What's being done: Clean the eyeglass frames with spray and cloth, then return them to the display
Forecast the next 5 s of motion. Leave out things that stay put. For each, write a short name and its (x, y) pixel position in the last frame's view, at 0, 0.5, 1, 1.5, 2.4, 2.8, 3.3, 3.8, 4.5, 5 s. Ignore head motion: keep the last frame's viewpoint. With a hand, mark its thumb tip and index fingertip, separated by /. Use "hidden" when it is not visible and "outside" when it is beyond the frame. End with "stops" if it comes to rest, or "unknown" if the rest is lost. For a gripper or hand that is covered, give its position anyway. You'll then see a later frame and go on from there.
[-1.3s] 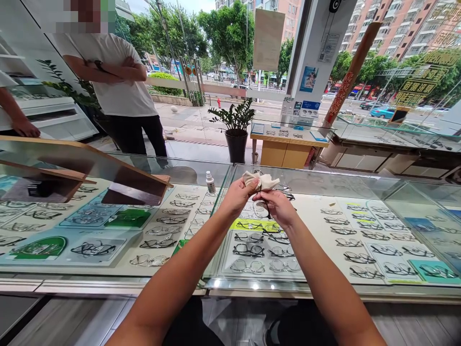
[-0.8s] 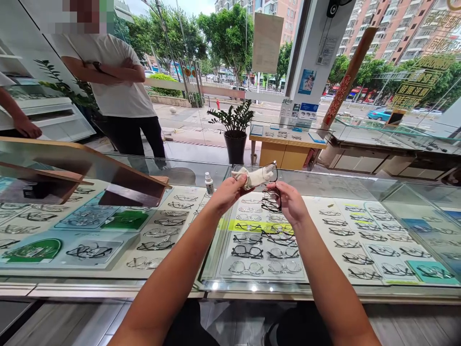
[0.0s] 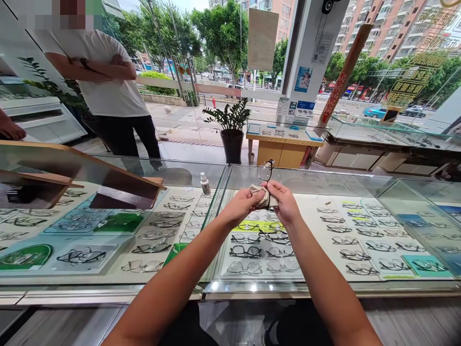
black-rimmed eyeglasses: (267, 183) (271, 180) (267, 183) (266, 180) (267, 183) (267, 183) (266, 183) (277, 178) (270, 182) (263, 185)
beige cleaning cloth: (261, 197) (268, 199) (266, 201) (263, 197) (259, 194) (257, 195) (258, 195) (246, 187) (227, 212) (227, 208)
left hand: (268, 194)/(266, 199) (267, 191)/(273, 193) (263, 186)/(270, 190) (271, 197)/(269, 197) (265, 190)/(264, 191) (263, 188)/(263, 190) (264, 189)/(263, 190) (253, 181)/(250, 184) (240, 198)/(241, 185) (261, 194)/(258, 167)
right hand: (267, 184)/(263, 186) (270, 182)/(266, 183) (266, 186)/(262, 187) (268, 184)/(263, 186) (268, 184)/(264, 186) (265, 186)/(261, 187) (265, 186)/(261, 187) (282, 177)/(278, 178) (277, 182)/(274, 186) (271, 183)/(270, 191)

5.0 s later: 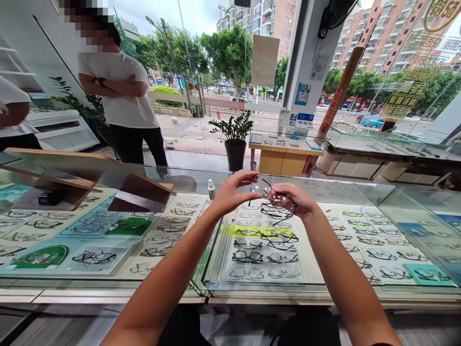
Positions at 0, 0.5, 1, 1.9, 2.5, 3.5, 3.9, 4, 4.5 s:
black-rimmed eyeglasses: (265, 189) (270, 153) (271, 149) (272, 142) (272, 141) (276, 143) (273, 141) (273, 141) (276, 143)
left hand: (263, 197)/(260, 174) (256, 162)/(243, 137) (256, 161)/(244, 139) (256, 152)/(240, 130) (257, 152)/(239, 128) (258, 153)/(246, 134) (257, 153)/(243, 131) (258, 153)/(244, 131) (260, 154)/(250, 135)
right hand: (272, 188)/(270, 195) (293, 172)/(293, 146) (279, 162)/(291, 144) (284, 155)/(301, 139) (285, 154)/(301, 136) (286, 153)/(306, 136) stops

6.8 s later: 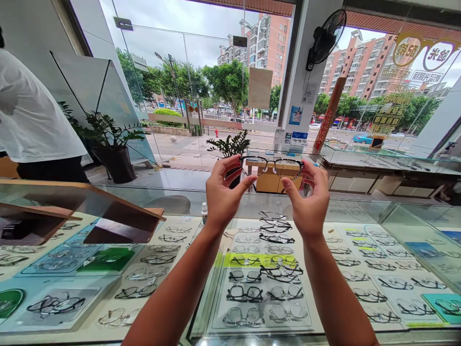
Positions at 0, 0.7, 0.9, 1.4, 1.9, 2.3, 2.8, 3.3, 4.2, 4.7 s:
black-rimmed eyeglasses: (271, 165) (270, 167) (270, 167) (271, 168) (271, 168) (269, 167) (270, 167) (271, 169) (266, 211) (264, 218)
left hand: (258, 178)/(241, 157) (258, 180)/(238, 158) (259, 181)/(238, 158) (259, 184)/(238, 159) (256, 179)/(241, 159) (255, 179)/(240, 158) (257, 179)/(238, 158) (257, 177)/(244, 160) (258, 222)/(250, 201) (260, 231)/(257, 209)
right hand: (285, 178)/(301, 159) (284, 179)/(296, 162) (284, 179)/(296, 162) (284, 182)/(299, 162) (283, 180)/(300, 163) (283, 180)/(300, 163) (284, 180)/(299, 162) (283, 179)/(300, 164) (275, 215)/(271, 213) (274, 223)/(271, 225)

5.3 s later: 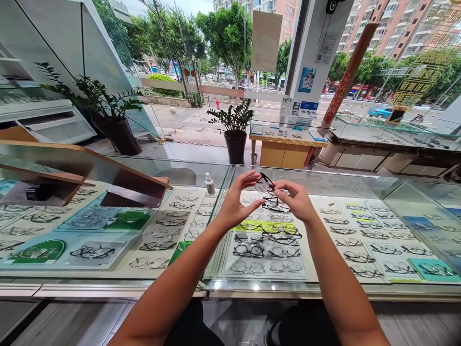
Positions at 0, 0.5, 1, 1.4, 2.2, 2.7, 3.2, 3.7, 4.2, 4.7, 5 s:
black-rimmed eyeglasses: (265, 183) (277, 181) (268, 187) (264, 185) (259, 189) (281, 208) (280, 217) (275, 219) stops
round dark-framed eyeglasses: (275, 188) (275, 188) (275, 188) (275, 188) (275, 188) (275, 188) (275, 188) (281, 191) (281, 192) (254, 181) (254, 189)
left hand: (264, 202)/(255, 173) (255, 185)/(257, 182) (254, 188)/(260, 179) (259, 191)/(258, 195) (258, 190)/(256, 193) (277, 205)/(275, 208) (281, 212)/(279, 216) (278, 202)/(278, 204) (279, 202)/(279, 205) (259, 182)/(254, 183) (251, 188)/(249, 189)
right hand: (275, 192)/(274, 193) (280, 186)/(280, 185) (271, 191)/(271, 193) (268, 190)/(267, 191) (270, 191)/(266, 190) (313, 169)/(308, 182) (312, 169)/(306, 185) (306, 171)/(300, 182) (312, 169)/(305, 181) (291, 175)/(293, 189) (261, 194)/(261, 196)

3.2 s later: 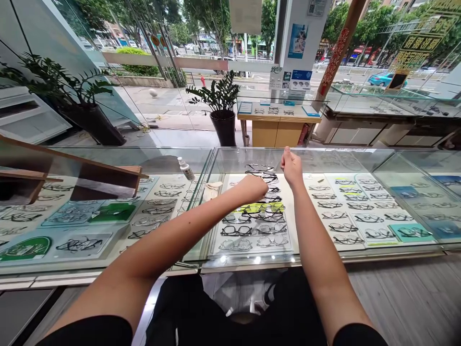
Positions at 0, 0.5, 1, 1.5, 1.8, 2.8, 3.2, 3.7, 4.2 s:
round dark-framed eyeglasses: (261, 169) (265, 172) (266, 172) (227, 162) (223, 170) (223, 171) (208, 164) (218, 167) (224, 169)
left hand: (261, 194)/(260, 197) (258, 184)/(259, 186) (259, 184)/(260, 186) (227, 164)/(224, 166) (221, 171)/(221, 173) (223, 173)/(226, 174) (210, 165)/(211, 167) (218, 170)/(219, 172) (220, 173)/(222, 173)
right hand: (288, 146)/(284, 163) (282, 148)/(279, 161) (289, 146)/(284, 159) (265, 154)/(270, 169) (232, 177)/(234, 178) (235, 176)/(239, 180) (243, 171)/(248, 179) (225, 193)/(220, 172) (229, 187)/(232, 165)

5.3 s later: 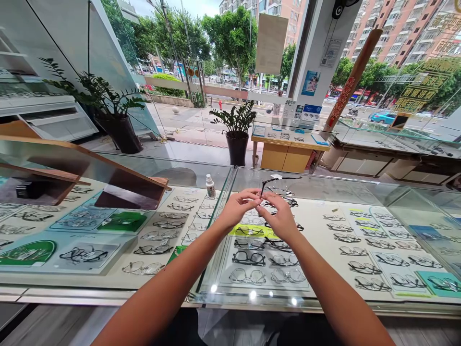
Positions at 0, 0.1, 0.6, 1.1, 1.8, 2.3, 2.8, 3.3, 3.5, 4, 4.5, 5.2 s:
round dark-framed eyeglasses: (265, 189) (265, 188) (268, 193) (271, 193) (278, 191) (266, 199) (268, 197) (273, 193) stops
beige cleaning cloth: hidden hidden hidden (227, 216) (227, 216) (227, 216) (227, 216) (227, 216) (227, 216) (227, 216) (227, 216) (229, 205)
small white spray bottle: (210, 185) (210, 185) (210, 185) (210, 184) (227, 192) (246, 202) (247, 201) (256, 210) (244, 194) (202, 181) stops
left hand: (262, 202)/(260, 203) (262, 202)/(260, 204) (257, 196)/(259, 195) (220, 182)/(208, 174) (222, 172)/(233, 195) (251, 190)/(250, 210) (253, 190)/(251, 211) (265, 203)/(254, 225) (246, 187)/(249, 204) (211, 184)/(206, 183) (205, 180)/(200, 171) (233, 189)/(227, 193)
right hand: (257, 207)/(255, 198) (257, 207)/(256, 199) (261, 203)/(261, 200) (265, 200)/(265, 204) (276, 195)/(269, 201) (264, 202)/(258, 211) (268, 199)/(262, 209) (274, 194)/(268, 202) (276, 192)/(270, 200) stops

